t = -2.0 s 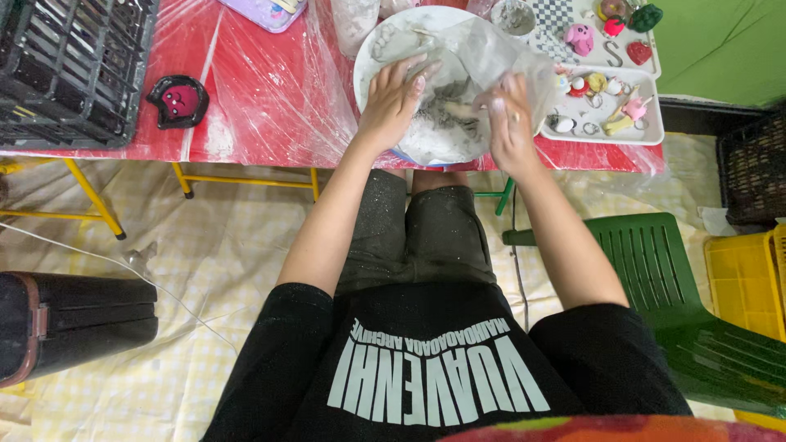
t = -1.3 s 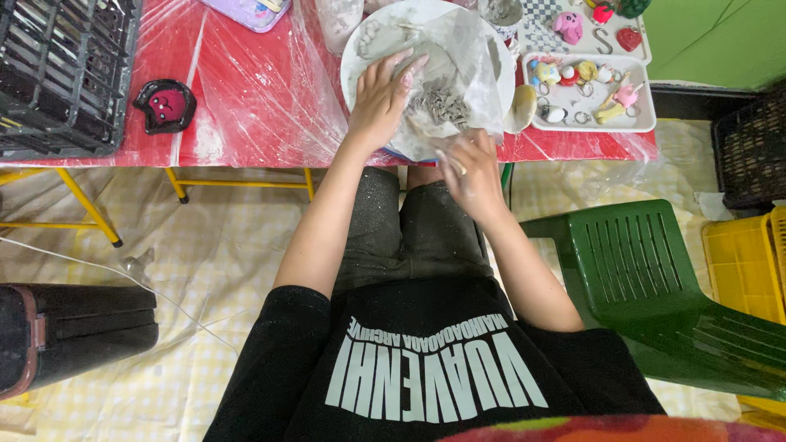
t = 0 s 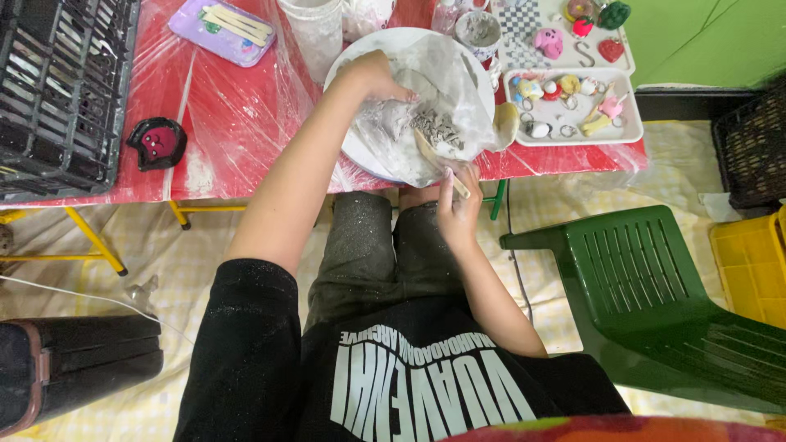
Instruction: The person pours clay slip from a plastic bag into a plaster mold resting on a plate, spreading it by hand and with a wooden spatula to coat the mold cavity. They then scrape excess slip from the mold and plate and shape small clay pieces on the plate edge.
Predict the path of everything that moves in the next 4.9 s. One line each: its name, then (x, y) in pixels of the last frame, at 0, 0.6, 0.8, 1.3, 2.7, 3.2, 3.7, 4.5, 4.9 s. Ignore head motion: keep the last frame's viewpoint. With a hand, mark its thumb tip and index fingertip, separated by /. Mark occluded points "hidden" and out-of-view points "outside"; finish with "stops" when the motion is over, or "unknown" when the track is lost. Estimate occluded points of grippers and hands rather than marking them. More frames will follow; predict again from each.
clear plastic bag of clay: (424, 98) (434, 93) (443, 91) (443, 88) hidden hidden hidden (280, 98) (279, 103)
wooden spatula tool: (442, 166) (445, 167) (445, 167) (443, 168) (468, 135) (497, 136) (509, 131) (498, 133) (509, 142)
left hand: (417, 105)/(380, 80) (419, 92)/(390, 80) (423, 92)/(389, 64) (433, 114)/(390, 66) unknown
right hand: (450, 172)/(442, 163) (451, 173)/(443, 164) (451, 171)/(443, 163) (449, 174)/(442, 165) (474, 137)/(469, 126) (511, 143)/(503, 131) (530, 138)/(518, 128) (516, 138)/(507, 127) (515, 148)/(510, 140)

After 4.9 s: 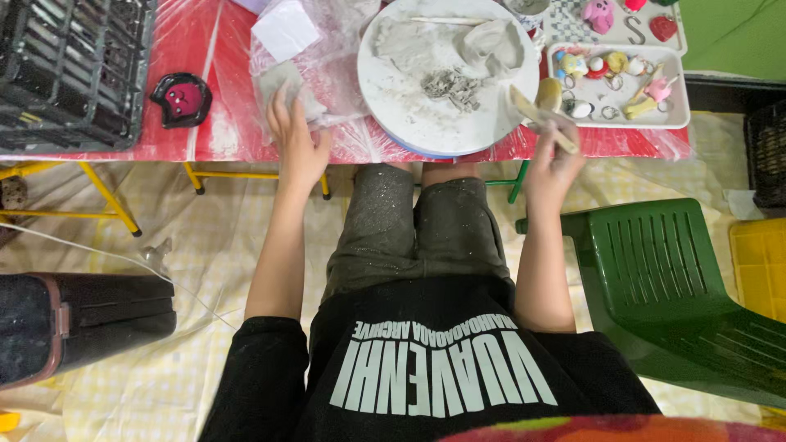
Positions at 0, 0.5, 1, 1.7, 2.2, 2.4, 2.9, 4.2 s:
wooden spatula tool: (543, 119) (514, 138) (491, 100) (526, 98) (514, 111) (508, 100) (497, 108) (470, 108)
flat clay piece with beaded edge: (405, 44) (405, 44) (405, 44) (405, 44) (405, 44) (405, 44) (407, 76) (415, 93)
left hand: (323, 129)/(310, 89) (416, 121)/(421, 90) (414, 114)/(421, 83) (406, 102)/(403, 67) (381, 61)/(381, 43) (382, 73)/(377, 48) (421, 125)/(384, 59) (435, 149)/(424, 107)
right hand: (549, 126)/(544, 117) (507, 134)/(503, 122) (496, 122)/(486, 100) (532, 115)/(526, 97) (527, 121)/(533, 114) (519, 111)/(524, 101) (521, 120)/(521, 107) (501, 125)/(477, 105)

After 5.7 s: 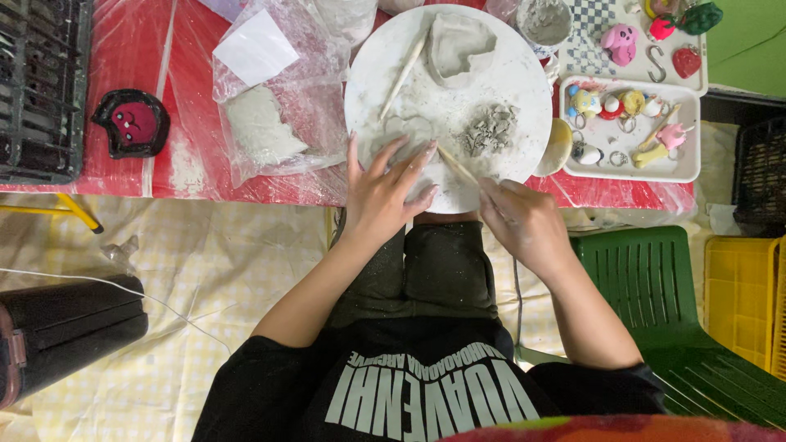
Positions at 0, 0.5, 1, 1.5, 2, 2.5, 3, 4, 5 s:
wooden spatula tool: (476, 184) (506, 161) (571, 143) (520, 146) (517, 140) (511, 153) (504, 143) (487, 148) (492, 150)
flat clay piece with beaded edge: (411, 135) (428, 144) (440, 165) (437, 159) stops
left hand: (433, 186)/(430, 142) (443, 190)/(459, 143) (444, 205)/(438, 118) (447, 203)/(454, 115) (448, 202)/(452, 114) (449, 198)/(441, 115) (445, 192)/(405, 121) (444, 193)/(399, 118) (435, 189)/(387, 144)
right hand: (486, 200)/(486, 182) (523, 179)/(524, 165) (572, 169)/(559, 171) (493, 146)/(493, 148) (486, 145)/(487, 146) (481, 150)/(485, 146) (467, 145)/(474, 146) (464, 152)/(471, 151) (462, 143)/(471, 146)

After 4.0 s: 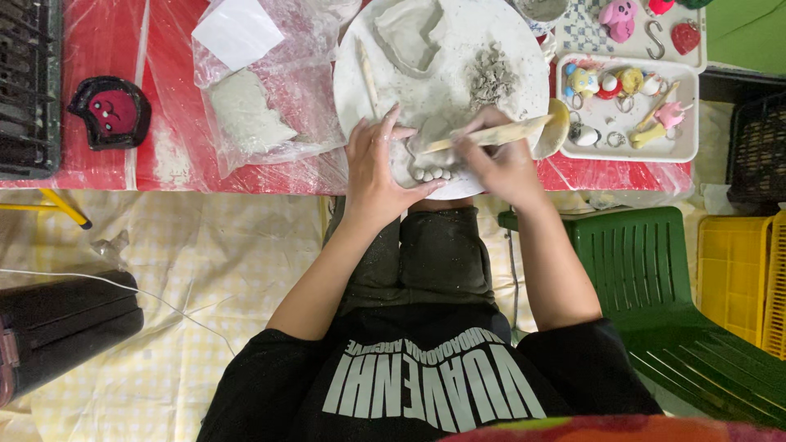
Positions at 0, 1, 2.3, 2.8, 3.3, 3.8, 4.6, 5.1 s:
wooden spatula tool: (488, 136) (493, 138) (514, 135) (518, 135) (513, 127) (510, 114) (526, 126) (521, 127)
left hand: (443, 185)/(394, 106) (433, 181)/(382, 134) (424, 129)/(427, 82) (441, 136)/(452, 86) (426, 136)/(430, 59) (417, 137)/(403, 53) (430, 137)/(426, 64) (449, 148)/(450, 81)
right hand: (463, 140)/(470, 139) (461, 131)/(470, 135) (497, 129)/(504, 131) (491, 132)/(498, 131) (477, 127)/(484, 130) (476, 109)/(485, 113) (497, 119)/(507, 124) (500, 119)/(509, 125)

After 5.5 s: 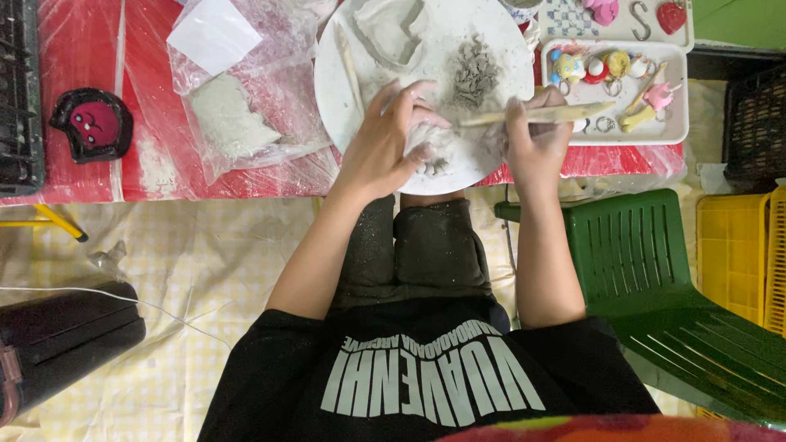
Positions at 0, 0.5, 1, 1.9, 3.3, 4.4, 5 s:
wooden spatula tool: (534, 115) (517, 120) (514, 155) (514, 141) (522, 167) (486, 196) (550, 172)
left hand: (431, 151)/(433, 93) (432, 146)/(427, 81) (440, 154)/(446, 84) (426, 146)/(431, 75) (440, 179)/(437, 157) (438, 176)/(427, 168) (445, 182)/(448, 148)
right hand: (509, 102)/(519, 114) (499, 103)/(507, 127) (496, 134)/(495, 153) (487, 140)/(493, 137) (491, 159)/(500, 163) (473, 166)/(484, 186) (527, 143)/(536, 144)

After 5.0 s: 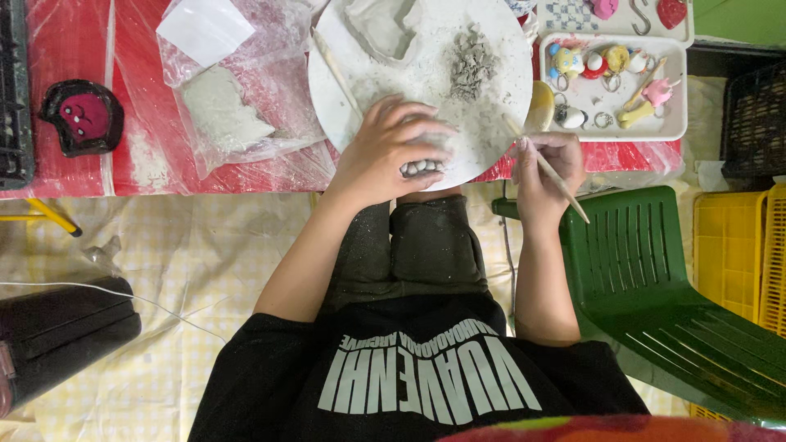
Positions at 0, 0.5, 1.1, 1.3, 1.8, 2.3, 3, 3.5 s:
wooden spatula tool: (549, 172) (514, 161) (535, 69) (535, 7) (493, 18) stops
round yellow sponge: (540, 107) (540, 107) (540, 107) (540, 107) (540, 107) (536, 104) (421, 123) (434, 126)
left hand: (443, 180)/(446, 146) (444, 178)/(442, 96) (443, 170)/(426, 78) (437, 150)/(419, 74) (422, 129)/(414, 74) (395, 117)/(396, 66) (403, 118)/(400, 62) (402, 116)/(393, 59)
right hand: (525, 141)/(535, 143) (473, 152)/(470, 147) (519, 62)/(524, 52) (524, 4)/outside (551, 46)/(562, 25) (520, 127)/(545, 91) (447, 141)/(429, 126) (462, 142)/(439, 132)

